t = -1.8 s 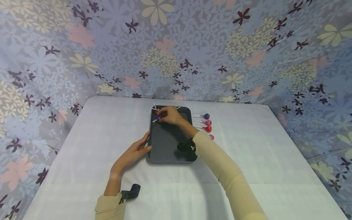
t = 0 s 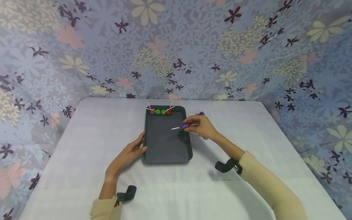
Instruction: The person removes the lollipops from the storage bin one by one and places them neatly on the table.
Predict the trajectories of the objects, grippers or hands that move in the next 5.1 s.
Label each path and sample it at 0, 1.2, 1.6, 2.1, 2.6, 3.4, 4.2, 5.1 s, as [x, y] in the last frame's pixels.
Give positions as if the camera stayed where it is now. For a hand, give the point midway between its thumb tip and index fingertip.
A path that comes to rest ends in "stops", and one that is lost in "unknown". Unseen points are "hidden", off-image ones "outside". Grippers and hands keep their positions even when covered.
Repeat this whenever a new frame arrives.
purple lollipop: [185, 126] [207, 142] stops
right hand: [189, 127] [210, 141] [209, 146] [210, 145] [210, 145] [212, 139] [188, 118] [178, 111]

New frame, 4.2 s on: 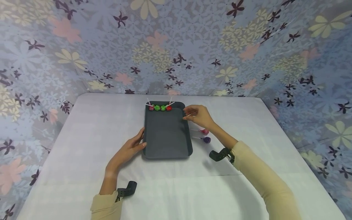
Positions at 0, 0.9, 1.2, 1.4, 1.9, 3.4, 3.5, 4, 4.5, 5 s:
red lollipop: [169, 108] [169, 108] [169, 108] [167, 108] [167, 108] [184, 106] [187, 105] [203, 108] [217, 111] [220, 114]
right hand: [188, 115] [177, 108] [176, 107] [174, 108] [173, 108] [188, 106] [191, 106] [206, 108] [219, 111] [223, 113]

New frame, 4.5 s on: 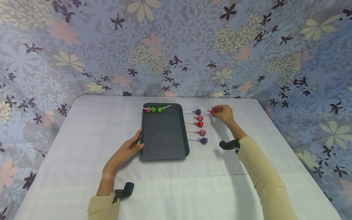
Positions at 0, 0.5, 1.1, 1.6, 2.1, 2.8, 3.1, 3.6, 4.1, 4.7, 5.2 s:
right hand: [216, 112] [220, 114] [219, 113] [219, 113] [220, 110] [205, 107] [191, 109] [179, 111] [168, 113] [165, 111] [162, 115]

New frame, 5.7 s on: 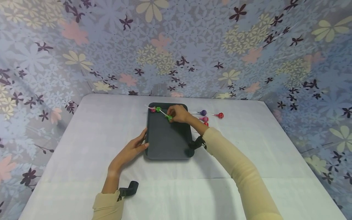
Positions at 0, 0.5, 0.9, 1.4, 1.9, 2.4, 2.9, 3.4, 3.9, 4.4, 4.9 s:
green lollipop: [170, 118] [170, 120] [171, 119] [175, 115] [188, 115] [201, 115] [214, 117] [223, 120] stops
right hand: [173, 119] [173, 121] [174, 121] [178, 116] [190, 116] [204, 115] [217, 117] [226, 121] stops

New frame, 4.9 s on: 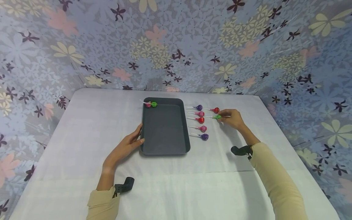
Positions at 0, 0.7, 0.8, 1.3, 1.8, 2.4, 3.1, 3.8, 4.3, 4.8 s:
green lollipop: [154, 105] [154, 105] [154, 105] [154, 105] [154, 105] [154, 106] [153, 107] [155, 109] [160, 109] [166, 112]
right hand: [223, 116] [207, 105] [201, 104] [178, 102] [166, 103] [159, 106] [156, 108] [159, 109] [163, 109] [169, 113]

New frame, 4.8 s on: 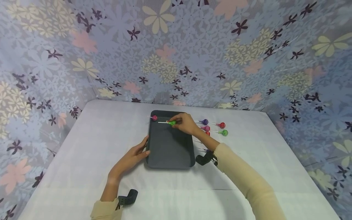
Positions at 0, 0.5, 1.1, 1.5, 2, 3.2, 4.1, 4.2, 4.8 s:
green lollipop: [172, 123] [182, 129] [202, 130] [216, 133] [226, 138] stops
right hand: [175, 124] [185, 129] [205, 130] [219, 132] [230, 137] stops

